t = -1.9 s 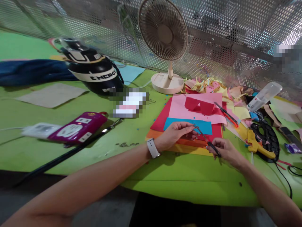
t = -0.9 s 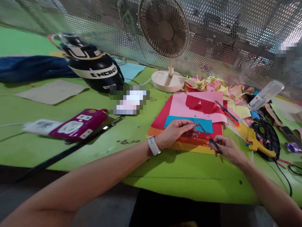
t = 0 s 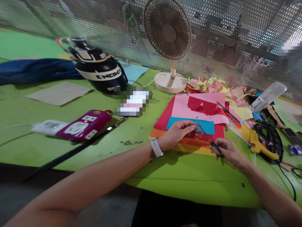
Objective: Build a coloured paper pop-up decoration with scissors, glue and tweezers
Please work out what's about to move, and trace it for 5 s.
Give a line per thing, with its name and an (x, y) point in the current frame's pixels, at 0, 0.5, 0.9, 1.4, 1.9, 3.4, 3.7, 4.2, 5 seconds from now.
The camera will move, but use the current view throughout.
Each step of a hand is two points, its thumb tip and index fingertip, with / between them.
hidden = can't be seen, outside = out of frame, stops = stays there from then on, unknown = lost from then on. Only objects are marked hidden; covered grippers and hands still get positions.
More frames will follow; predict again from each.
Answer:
tiny blue paper piece: (198, 125) (198, 125) (198, 124) (198, 125) (198, 124) (196, 122) (198, 125) (198, 124) (206, 143)
left hand: (199, 127)/(199, 129) (198, 126)/(199, 129) (198, 126)/(198, 128) (198, 126)/(198, 129) (198, 126)/(198, 128) (196, 122)/(198, 126) (197, 125)/(198, 128) (198, 126)/(197, 128) (205, 145)/(202, 147)
right hand: (207, 149)/(215, 152) (207, 149)/(215, 151) (207, 148)/(216, 151) (208, 147)/(217, 150) (208, 146)/(217, 149) (208, 147)/(216, 149) (208, 147)/(217, 149) (208, 147)/(216, 149) (211, 146)/(215, 126)

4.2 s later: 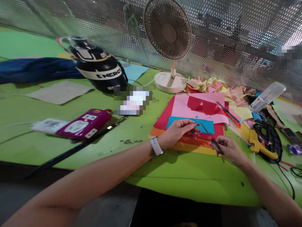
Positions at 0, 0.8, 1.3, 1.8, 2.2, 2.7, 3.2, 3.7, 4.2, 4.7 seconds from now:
tiny blue paper piece: (197, 124) (205, 142) (206, 146) (205, 146) (206, 142) (200, 134) (197, 130) stops
left hand: (197, 125)/(197, 128) (204, 144)/(202, 146) (207, 149)/(203, 149) (206, 149)/(204, 149) (205, 145)/(203, 144) (200, 136)/(198, 135) (196, 133)/(194, 132) stops
right hand: (207, 146)/(216, 148) (211, 145)/(214, 126) (207, 148)/(209, 133) (208, 147)/(209, 135) (206, 147)/(209, 136) (213, 152)/(211, 140) (212, 153)/(211, 142) (211, 154)/(211, 144) stops

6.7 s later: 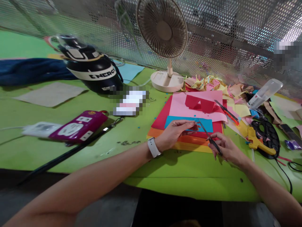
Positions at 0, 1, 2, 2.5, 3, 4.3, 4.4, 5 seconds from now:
black-handled scissors: (210, 139) (209, 139) (202, 150) (204, 150) (207, 151) (230, 136) stops
left hand: (195, 123)/(197, 125) (197, 125)/(198, 126) (185, 108)/(181, 118) (188, 110)/(187, 123) (185, 108)/(184, 117) (189, 142)/(185, 124) (187, 141)/(184, 123) (187, 135)/(184, 119)
right hand: (204, 146)/(208, 141) (204, 145)/(208, 143) (202, 161)/(201, 154) (201, 158)/(202, 153) (205, 158)/(208, 153) (189, 140)/(196, 125) (185, 138)/(192, 124) (207, 107)/(209, 100)

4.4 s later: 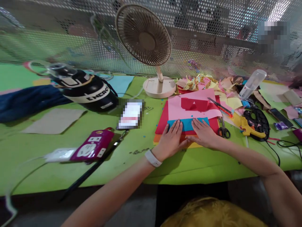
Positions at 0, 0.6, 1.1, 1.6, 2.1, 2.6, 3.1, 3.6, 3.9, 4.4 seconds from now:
folded red paper cutout: (194, 104) (195, 104) (195, 98) (202, 136) (202, 141) stops
left hand: (189, 138)/(183, 123) (188, 134)/(182, 120) (182, 125)/(179, 110) (188, 139)/(186, 139) (189, 143)/(186, 142) (186, 138)/(182, 143) (185, 140)/(183, 143) stops
right hand: (186, 137)/(191, 123) (201, 105)/(202, 98) (205, 100)/(205, 101) (210, 131)/(209, 132) (216, 135)/(214, 134) (225, 127)/(225, 128) (225, 126)/(225, 127) (230, 123)/(228, 124) (220, 116)/(218, 113) (220, 116)/(221, 116)

